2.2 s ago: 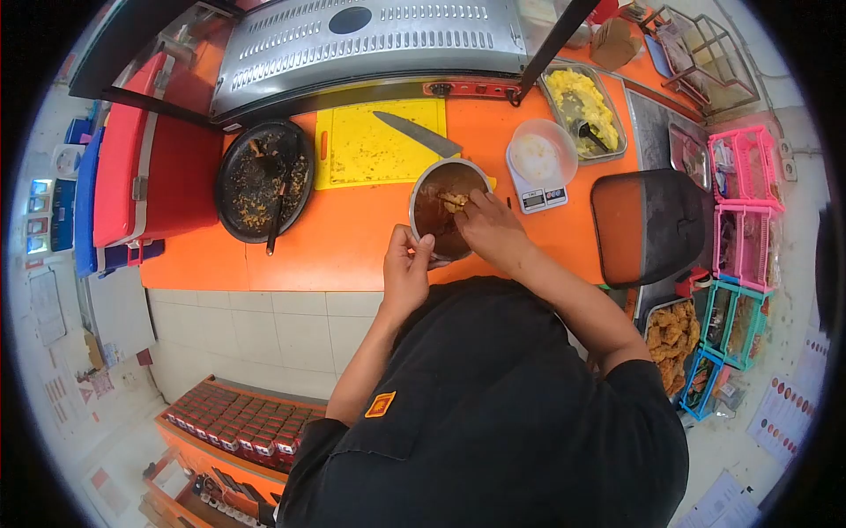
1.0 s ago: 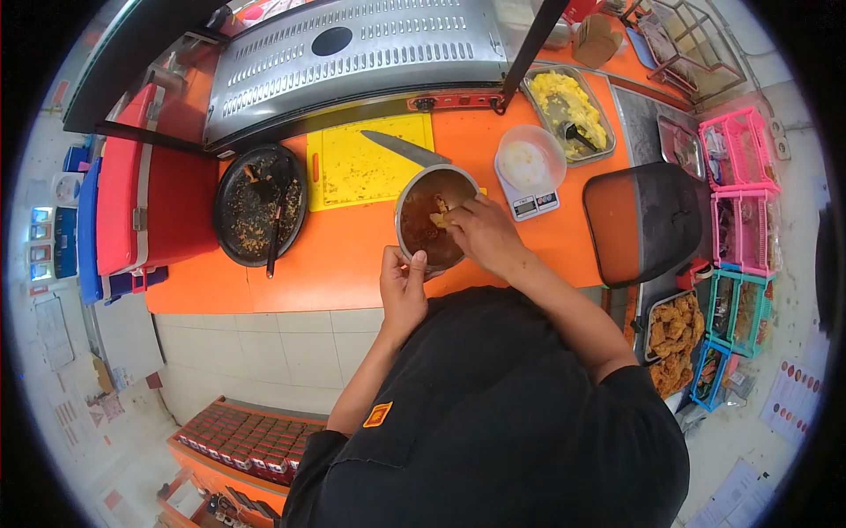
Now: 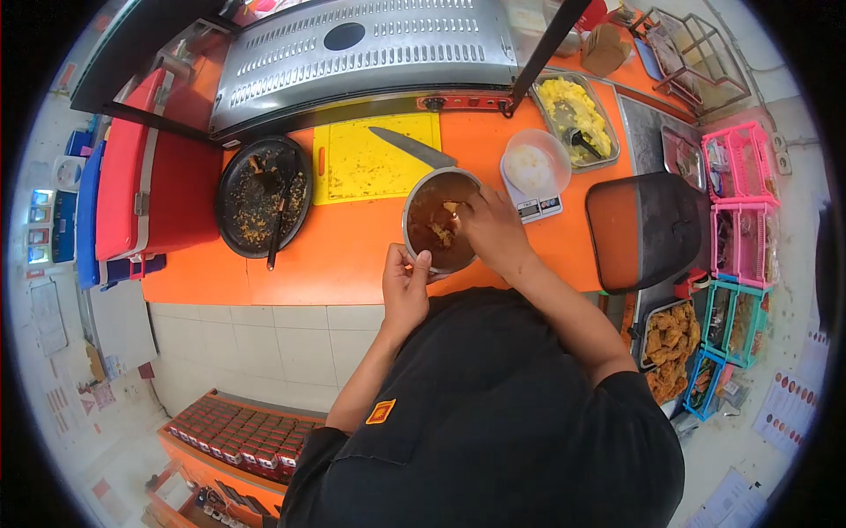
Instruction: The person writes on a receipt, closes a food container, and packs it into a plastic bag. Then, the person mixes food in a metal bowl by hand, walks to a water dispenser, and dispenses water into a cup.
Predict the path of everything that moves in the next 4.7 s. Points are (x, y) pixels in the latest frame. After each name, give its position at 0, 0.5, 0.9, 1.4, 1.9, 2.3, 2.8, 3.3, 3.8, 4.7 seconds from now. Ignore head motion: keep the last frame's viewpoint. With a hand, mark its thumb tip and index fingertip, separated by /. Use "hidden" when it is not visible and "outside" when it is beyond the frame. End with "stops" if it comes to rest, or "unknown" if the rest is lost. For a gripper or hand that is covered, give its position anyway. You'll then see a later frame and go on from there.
piece of fried chicken: (447, 223) (435, 234) (429, 242) (433, 238) (436, 225) (435, 229) (432, 234) (422, 236) (434, 226) (447, 215)
right hand: (464, 226)/(466, 217) (447, 244)/(447, 235) (444, 248)/(436, 230) (447, 251)/(441, 234) (454, 244)/(451, 236) (437, 256)/(432, 251) (450, 244)/(441, 236) (443, 250)/(433, 234) (453, 229)/(451, 218) (464, 224)/(457, 205)

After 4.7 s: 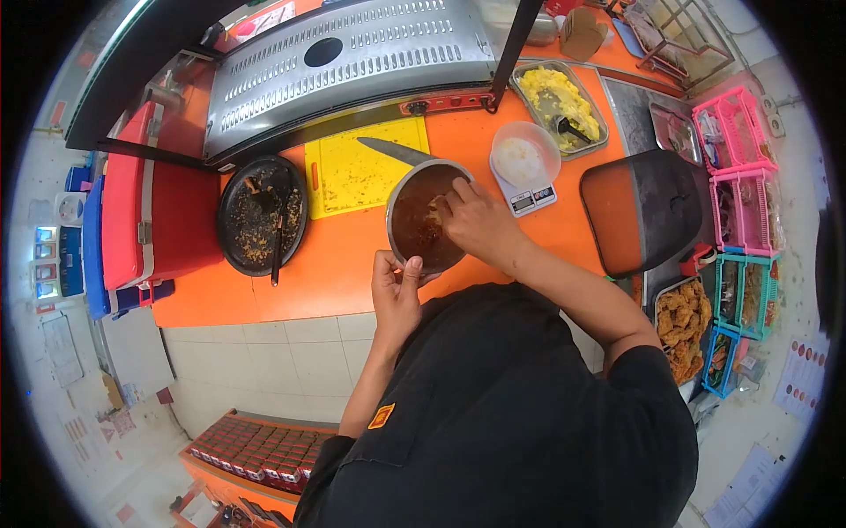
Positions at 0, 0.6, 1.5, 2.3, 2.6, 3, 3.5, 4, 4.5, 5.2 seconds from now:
metal mixing bowl: (432, 216) (435, 220) (417, 221) (430, 224) (437, 240) (440, 237) (438, 246) (445, 279) (459, 295) (389, 258)
piece of fried chicken: (435, 215) (432, 218) (426, 225) (425, 243) (421, 244) (416, 245) (438, 253) outside hidden hidden
left hand: (414, 258)/(406, 265) (434, 257)/(425, 266) (392, 271)/(384, 275) (413, 257)/(404, 265) (427, 270)/(419, 274) (416, 268)/(408, 274) (394, 296)/(384, 296) (397, 332)/(386, 324) (415, 344)/(407, 338) (386, 286)/(382, 293)
right hand: (453, 223)/(444, 205) (437, 249)/(436, 244) (456, 233)/(448, 221) (451, 252)/(453, 248) (434, 262)/(428, 257) (429, 249)/(422, 248) (470, 257)/(453, 247) outside outside (462, 243)/(464, 229)

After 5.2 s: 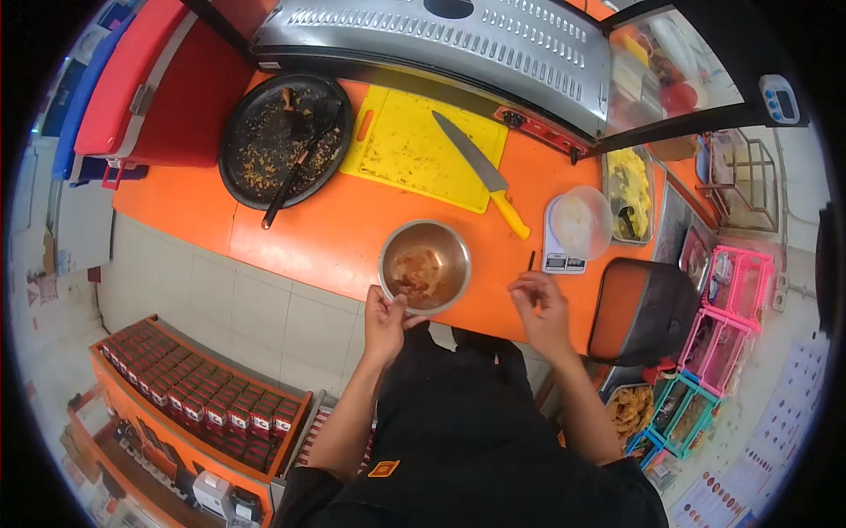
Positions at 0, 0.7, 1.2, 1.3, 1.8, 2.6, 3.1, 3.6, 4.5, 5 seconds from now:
metal mixing bowl: (424, 267) (416, 250) stops
left hand: (403, 291)/(395, 296) (377, 368)/(362, 369) (416, 445)/(406, 453) (412, 442)/(402, 451) (391, 461)/(393, 470) (403, 449)/(421, 455) (386, 435)/(393, 435) (276, 443)/(282, 440) (146, 356)/(151, 356) (106, 288)/(110, 289)
right hand: (515, 292)/(521, 279) (505, 352)/(491, 345) outside outside outside (283, 330)/(278, 313) (235, 419)/(227, 406) (218, 308)/(217, 291) (142, 263)/(145, 248) (116, 226)/(121, 214)

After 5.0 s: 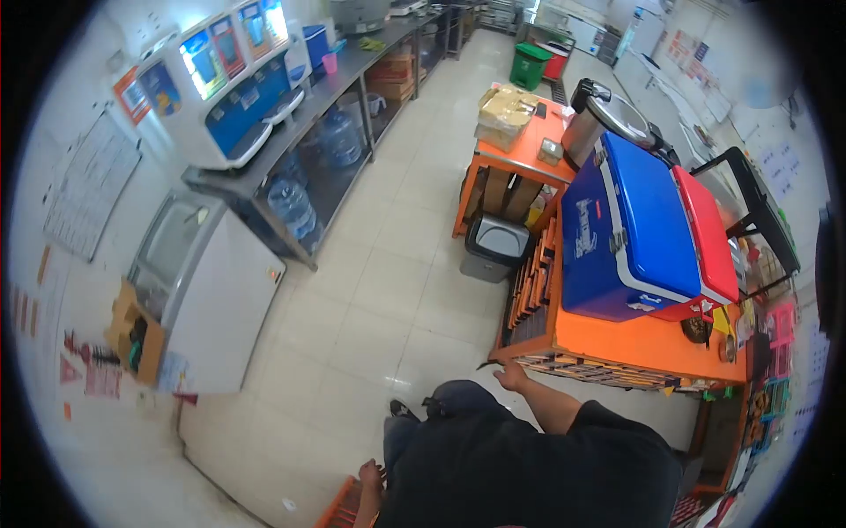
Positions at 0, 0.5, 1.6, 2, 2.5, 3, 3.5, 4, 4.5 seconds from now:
green cloth: (371, 44) (371, 44) (371, 44) (366, 43) (371, 44) (365, 46) (348, 26) stops
pink plastic cup: (329, 63) (329, 63) (329, 63) (329, 63) (329, 63) (305, 57) (297, 57) stops
left hand: (375, 456)/(375, 457) (298, 308)/(297, 314) (346, 91)/(347, 99) (345, 59)/(323, 66) (337, 56)/(318, 58) (313, 49)/(301, 52) (304, 49)/(292, 51) stops
right hand: (492, 371)/(496, 356) (486, 324)/(497, 329) (392, 63)/(393, 62) (370, 48)/(372, 49) (370, 49)/(371, 49) (365, 53)/(365, 52) (297, 37)/(294, 33) (296, 39)/(295, 39) (300, 42)/(298, 42)

